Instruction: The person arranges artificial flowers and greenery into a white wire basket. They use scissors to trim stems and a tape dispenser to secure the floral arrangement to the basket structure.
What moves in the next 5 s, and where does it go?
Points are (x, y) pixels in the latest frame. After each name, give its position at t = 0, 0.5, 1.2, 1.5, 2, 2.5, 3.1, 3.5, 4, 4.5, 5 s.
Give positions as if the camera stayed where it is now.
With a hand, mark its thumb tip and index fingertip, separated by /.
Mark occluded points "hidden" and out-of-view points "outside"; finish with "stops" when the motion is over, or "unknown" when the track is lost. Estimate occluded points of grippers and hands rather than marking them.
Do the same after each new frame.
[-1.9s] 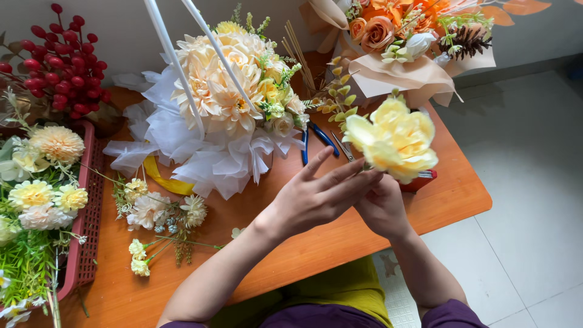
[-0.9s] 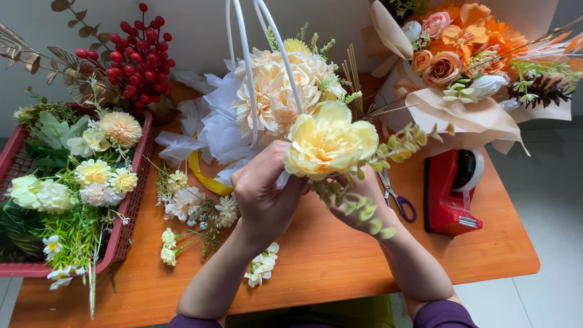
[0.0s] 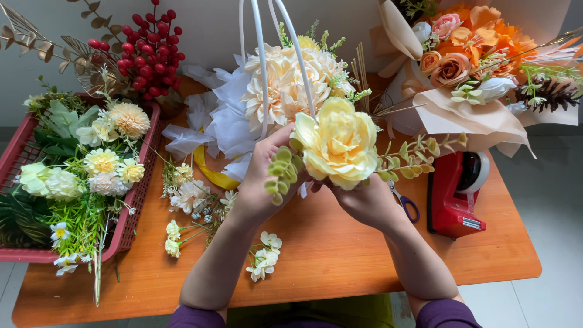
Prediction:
yellow artificial flower with leafy sprigs: (337, 148) (334, 170) (347, 113) (339, 119) (345, 125) (333, 154) (325, 168) (311, 166) (323, 177) (333, 171) (325, 174)
left hand: (326, 165)/(325, 153) (309, 169)/(307, 160) (334, 147)/(326, 147) (317, 146)/(320, 146) (325, 152)/(314, 159) (299, 143)/(306, 124) (324, 221)/(323, 118) (320, 171)/(311, 119) (319, 172)/(330, 128) (325, 162)/(315, 122) (312, 177)/(293, 132)
right hand: (314, 176)/(318, 176) (318, 194)/(333, 209) (312, 172)/(318, 185) (312, 169)/(317, 187) (309, 182)/(308, 162) (297, 171)/(304, 180) (308, 179)/(298, 173) (298, 192)/(295, 183) (320, 198)/(343, 134) (333, 192)/(358, 156) (321, 197)/(342, 149)

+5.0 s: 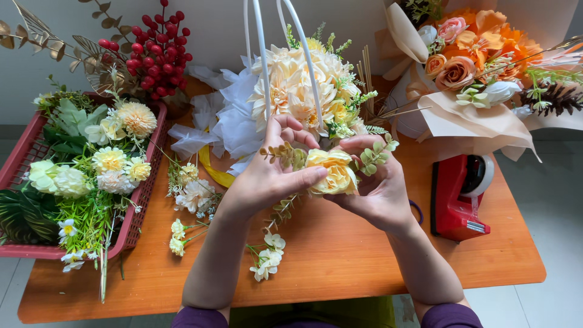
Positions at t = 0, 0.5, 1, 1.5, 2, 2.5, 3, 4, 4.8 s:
yellow artificial flower with leafy sprigs: (331, 172) (319, 170) (334, 172) (377, 157) (348, 174) (496, 170) (473, 157) (445, 147) (378, 140)
left hand: (318, 175)/(300, 130) (297, 175)/(304, 141) (308, 170)/(322, 123) (334, 186)/(336, 140) (322, 157)/(336, 125) (325, 171)/(329, 145) (329, 200)/(315, 184) (349, 173)/(327, 139) (347, 214)/(327, 168)
right hand: (326, 195)/(348, 148) (323, 182)/(326, 149) (325, 193)/(340, 147) (364, 172)/(389, 135) (337, 191)/(361, 141) (465, 182)/(497, 138) (440, 164)/(478, 130) (415, 156)/(473, 126) (347, 149)/(387, 118)

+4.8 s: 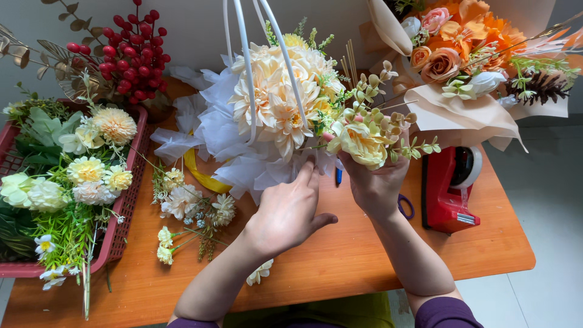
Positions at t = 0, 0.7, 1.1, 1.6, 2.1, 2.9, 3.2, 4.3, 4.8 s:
yellow artificial flower with leafy sprigs: (363, 142) (353, 153) (351, 159) (353, 143) (351, 144) (356, 136) (366, 134) (379, 131) (348, 140)
left hand: (335, 219)/(313, 171) (326, 214)/(315, 177) (314, 171)/(301, 157) (306, 155)/(297, 169) (304, 155)/(297, 171) (290, 176)/(288, 178) (291, 180)/(290, 178) (305, 192)/(304, 182) (309, 209)/(306, 186)
right hand: (332, 153)/(371, 119) (315, 155)/(393, 122) (308, 159)/(382, 136) (323, 149)/(415, 122) (334, 154)/(336, 149) (308, 148)/(309, 141) (314, 142)/(316, 140) (320, 139)/(321, 138) (303, 144)/(311, 146)

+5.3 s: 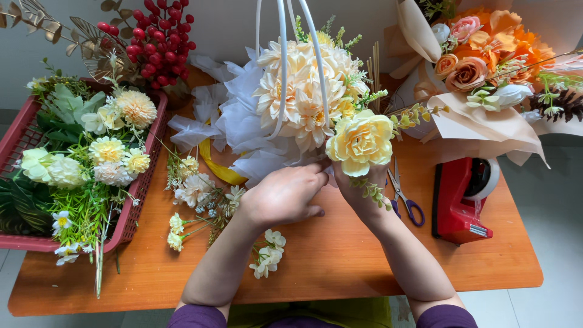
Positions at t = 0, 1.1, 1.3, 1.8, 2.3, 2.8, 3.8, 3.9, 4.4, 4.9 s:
yellow artificial flower with leafy sprigs: (361, 142) (367, 141) (363, 142) (347, 142) (329, 142) (329, 144) (324, 146) (320, 145) (327, 150) (329, 149)
left hand: (323, 213)/(314, 192) (317, 206)/(318, 172) (318, 208)/(317, 172) (314, 214)/(313, 179) (312, 206)/(309, 182) (308, 204)/(303, 184) (312, 204)/(298, 188) (312, 206)/(295, 188) (316, 190)/(297, 168) (332, 163)/(308, 146)
right hand: (329, 143)/(343, 141) (333, 143)/(331, 136) (332, 146)/(328, 138) (311, 142)/(334, 133) (318, 149)/(326, 146) (312, 148)/(329, 141) (317, 156)/(327, 173) (315, 157)/(324, 170) (322, 168)/(322, 167) (365, 138)/(375, 132)

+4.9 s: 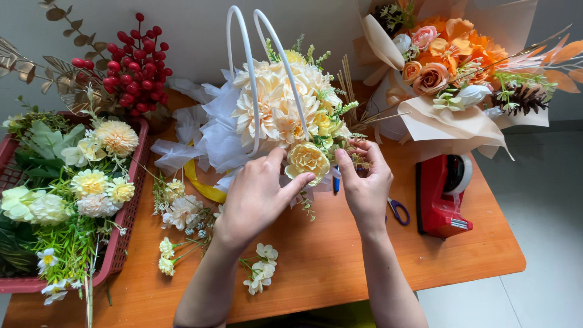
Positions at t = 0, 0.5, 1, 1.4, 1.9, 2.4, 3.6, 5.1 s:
yellow artificial flower with leafy sprigs: (307, 162) (303, 161) (308, 174) (307, 170) (313, 173) (311, 170) (310, 165) (315, 168)
left hand: (310, 176)/(287, 161) (300, 177)/(288, 157) (293, 181)/(298, 165) (291, 180)/(294, 166) (298, 186)/(308, 158) (298, 183)/(317, 149) (315, 178)/(308, 159) (310, 172)/(314, 159)
right hand: (340, 148)/(349, 141) (325, 157)/(330, 135) (323, 149)/(326, 114) (330, 156)/(317, 110) (336, 173)/(331, 127) (333, 175)/(329, 151) (325, 149)/(332, 107) (332, 150)/(328, 145)

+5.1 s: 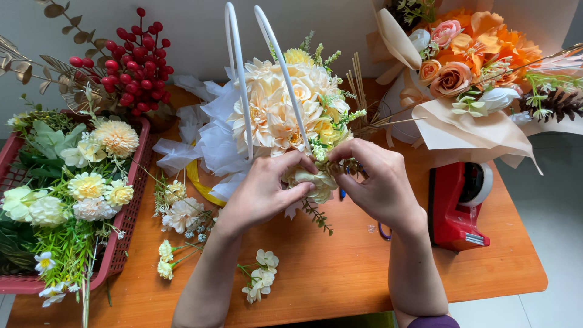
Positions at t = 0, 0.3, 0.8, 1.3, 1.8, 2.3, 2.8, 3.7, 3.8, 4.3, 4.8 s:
left hand: (311, 186)/(315, 171) (312, 184)/(315, 173) (319, 183)/(312, 155) (315, 173)/(313, 155) (315, 166)/(324, 143) (303, 156)/(300, 146) (306, 158)/(292, 130) (302, 170)/(305, 145) (297, 162)/(298, 144) (294, 154)/(292, 146) (313, 181)/(288, 144)
right hand: (335, 163)/(331, 158) (319, 163)/(317, 148) (329, 164)/(328, 121) (334, 161)/(350, 104) (326, 163)/(347, 109) (310, 193)/(329, 133) (335, 176)/(332, 130) (323, 161)/(323, 122) (326, 160)/(325, 124) (316, 160)/(339, 116) (319, 152)/(354, 111)

